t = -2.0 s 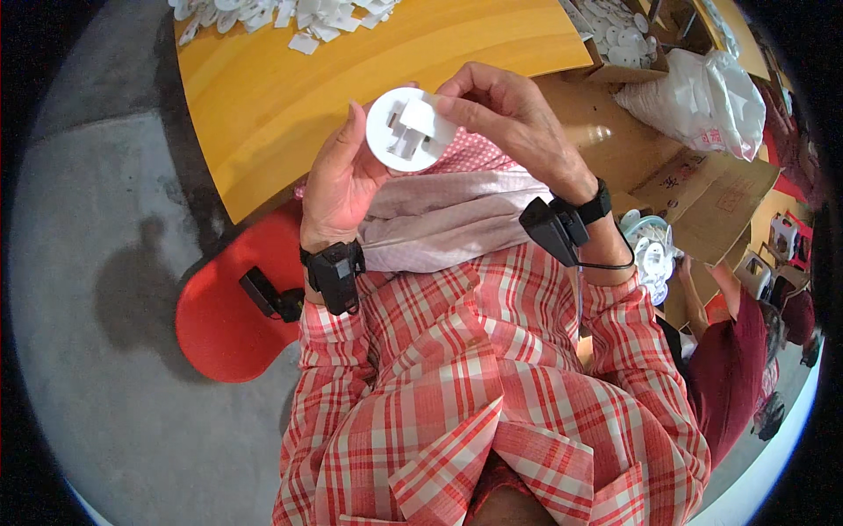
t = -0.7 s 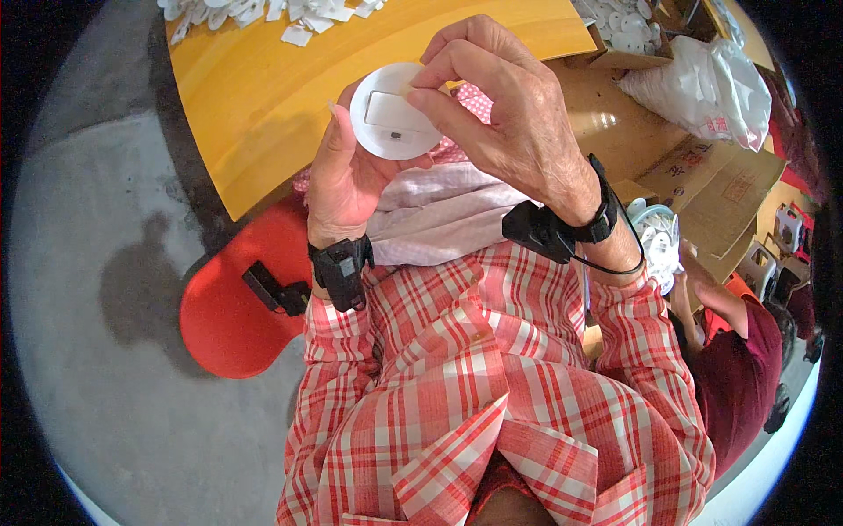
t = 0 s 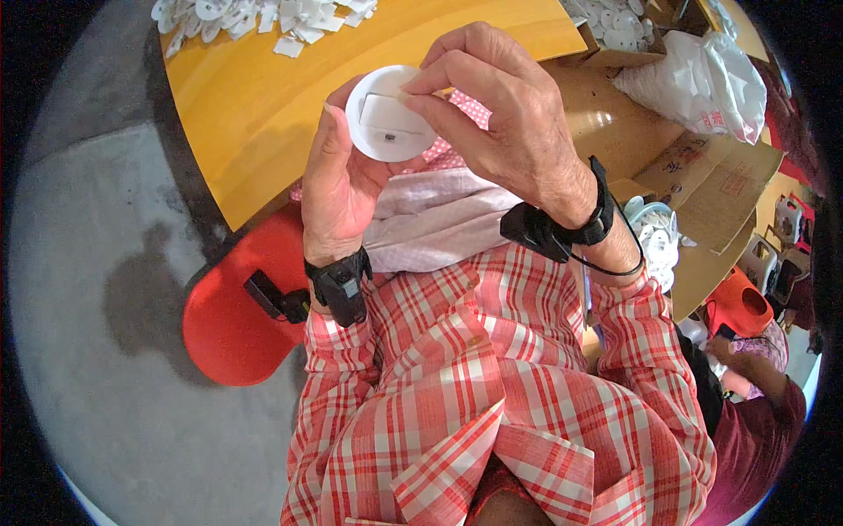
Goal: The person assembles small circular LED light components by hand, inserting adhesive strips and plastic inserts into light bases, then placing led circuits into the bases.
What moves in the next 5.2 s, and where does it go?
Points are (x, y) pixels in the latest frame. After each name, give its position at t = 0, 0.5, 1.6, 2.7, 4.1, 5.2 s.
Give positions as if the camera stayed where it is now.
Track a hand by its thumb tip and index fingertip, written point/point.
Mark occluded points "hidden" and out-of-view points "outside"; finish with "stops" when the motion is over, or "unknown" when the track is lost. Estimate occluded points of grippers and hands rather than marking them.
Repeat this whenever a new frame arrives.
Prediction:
small white rectangular battery cover: (288, 47) (288, 47) (288, 47) (288, 47) (279, 49) (294, 97)
right hand: (424, 103)/(435, 88) (420, 73)/(435, 66) (412, 130)/(421, 83) (429, 129)/(432, 117) (508, 32)/(501, 31) (475, 6)/outside

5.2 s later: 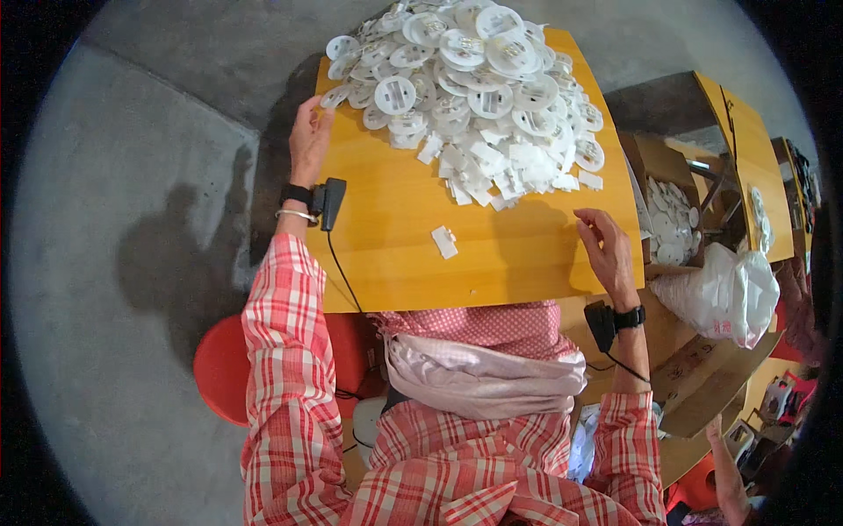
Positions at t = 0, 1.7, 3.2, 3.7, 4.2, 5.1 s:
round white plastic light base: (342, 49) (342, 49) (342, 49) (342, 49) (321, 61) (369, 195)
left hand: (337, 109)/(325, 98) (315, 50)/(334, 32) (312, 50)/(353, 44) (339, 50)/(352, 53) (308, 62)/(309, 60) (346, 181)/(371, 173)
right hand: (586, 226)/(585, 215) (413, 108)/(401, 84) (430, 87)/(411, 75) (529, 82)/(521, 72) (596, 187)/(590, 177) (517, 222)/(510, 202)

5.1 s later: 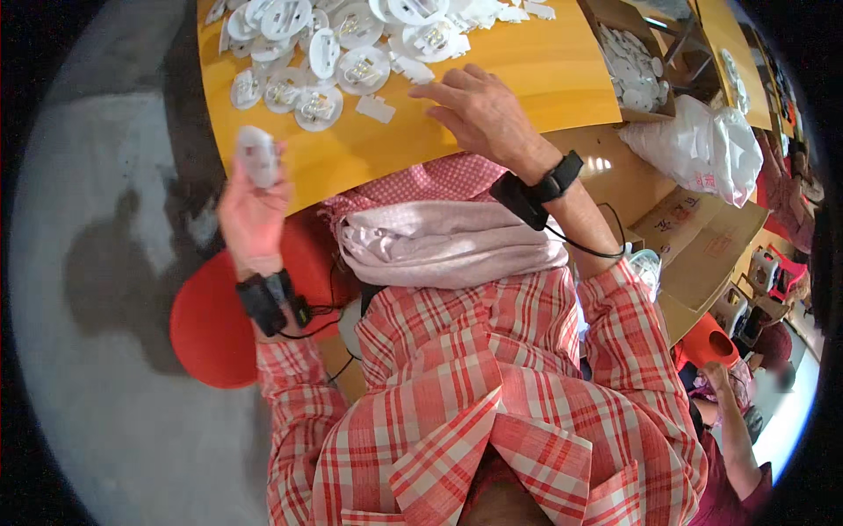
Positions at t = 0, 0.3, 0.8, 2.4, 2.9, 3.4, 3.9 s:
round white plastic light base: (258, 156) (309, 187) (340, 199) (378, 170) (377, 152) (207, 147) hidden
small white rectangular battery cover: (375, 109) (373, 112) (387, 121) (565, 151) (540, 139) (483, 89) hidden
left hand: (225, 165)/(246, 138) (276, 201)/(299, 173) (316, 205)/(328, 182) (362, 173)/(369, 154) (352, 165)/(362, 141) (199, 150)/(208, 130) (281, 49)/(296, 35)
right hand: (435, 116)/(419, 97) (389, 122)/(379, 102) (398, 110)/(405, 103) (565, 158)/(553, 156) (544, 141)/(536, 132) (486, 92)/(483, 81) (484, 46)/(481, 40)

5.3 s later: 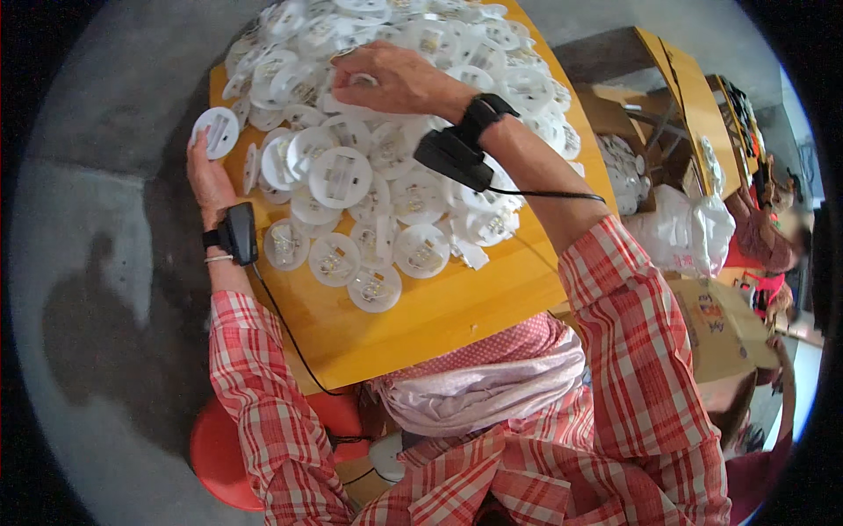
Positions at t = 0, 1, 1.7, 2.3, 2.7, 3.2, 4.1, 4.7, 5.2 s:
round white plastic light base: (215, 133) (228, 210) (472, 331) (470, 338) (479, 353) (485, 356) (485, 356) (496, 357) (496, 353)
small white rectangular battery cover: (337, 100) (497, 332) (531, 334) (531, 342) (512, 358) (498, 371) (490, 360) (497, 356) (498, 354)
left hand: (196, 135)/(205, 122) (207, 226)/(223, 195) (434, 346)/(468, 310) (416, 342)/(455, 307) (417, 360)/(471, 319) (425, 375)/(468, 315) (441, 359)/(472, 320) (505, 350)/(494, 325) (507, 348)/(493, 322)
right hand: (344, 95)/(345, 84) (503, 329)/(498, 320) (550, 332)/(542, 321) (551, 341)/(541, 329) (531, 356)/(531, 342) (517, 361)/(524, 352) (515, 357)/(515, 352) (506, 371)/(514, 339) (508, 361)/(511, 337)

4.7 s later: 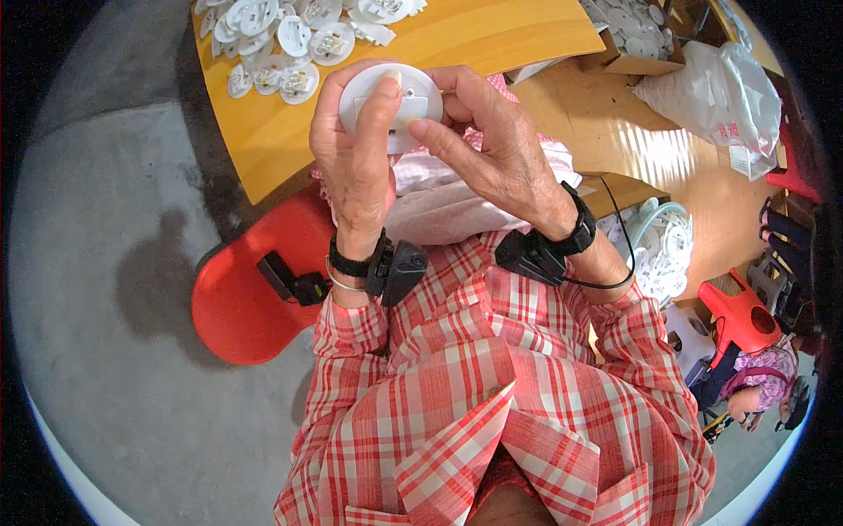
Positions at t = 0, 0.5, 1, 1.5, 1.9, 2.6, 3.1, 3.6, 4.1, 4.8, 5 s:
round white plastic light base: (391, 108) (403, 112) (414, 129) (603, 28) hidden hidden hidden hidden hidden hidden hidden
small white rectangular battery cover: (394, 107) (407, 113) (418, 132) (603, 28) hidden hidden hidden hidden hidden hidden hidden
round white plastic light base: (294, 36) (294, 36) (294, 36) (294, 36) (294, 36) (264, 45) (290, 95) (327, 112) (329, 116) (341, 108) (343, 108)
small white rectangular battery cover: (375, 33) (375, 33) (375, 33) (375, 33) (375, 33) (375, 33) (390, 50) (422, 70) (413, 72) (413, 90) (419, 85)
left hand: (382, 83)/(383, 70) (398, 89)/(390, 73) (409, 109)/(405, 101) (401, 112)/(405, 103) (301, 108)/(307, 107) (266, 51)/(261, 64) (274, 107)/(278, 110) (300, 122)/(312, 109) (296, 127)/(321, 110) (301, 126)/(328, 100) (298, 124)/(332, 99)
right hand: (416, 132)/(425, 90) (427, 125)/(434, 99) (439, 129)/(445, 114) (621, 37)/(614, 37) (630, 15)/(617, 13) (443, 35)/(440, 28) (415, 83)/(397, 55) (444, 56)/(435, 47) (420, 86)/(417, 65) (430, 87)/(424, 77) (429, 76)/(425, 70)

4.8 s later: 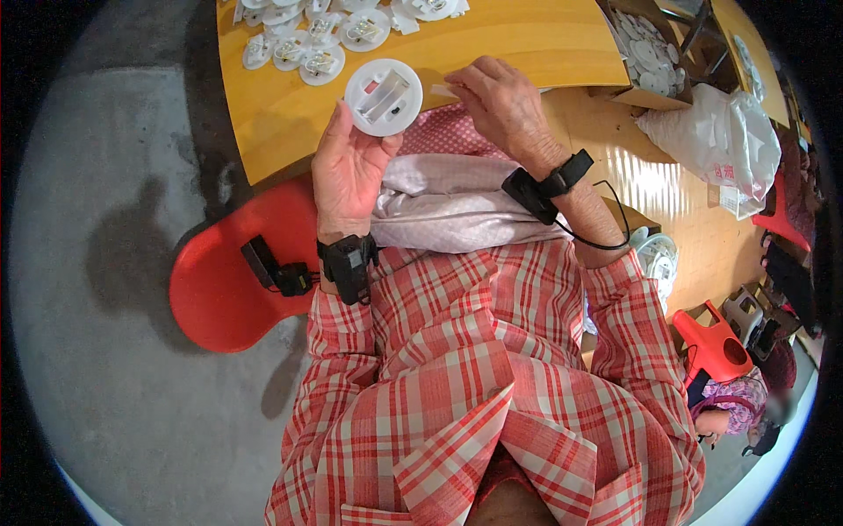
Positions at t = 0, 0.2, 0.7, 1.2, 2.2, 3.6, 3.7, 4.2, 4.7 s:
round white plastic light base: (383, 97) (383, 97) (379, 100) (387, 98) (410, 99) (415, 93) (418, 92) (423, 96) (428, 96)
small white rectangular battery cover: (444, 92) (452, 88) (460, 76) (446, 119) (407, 97) (411, 93) (413, 92) (419, 100) (424, 101)
left hand: (329, 107)/(360, 85) (326, 104)/(363, 85) (319, 106)/(362, 86) (356, 130)/(364, 82) (349, 113)/(384, 63) (350, 98)/(385, 64) (356, 94)/(385, 64) (391, 85)/(391, 61) (413, 82)/(403, 63)
right hand: (461, 92)/(457, 81) (464, 81)/(460, 74) (476, 73)/(466, 72) (463, 108)/(447, 104) (426, 79)/(439, 59) (440, 108)/(429, 75) (441, 115)/(430, 78) (434, 129)/(453, 93) (437, 130)/(454, 98)

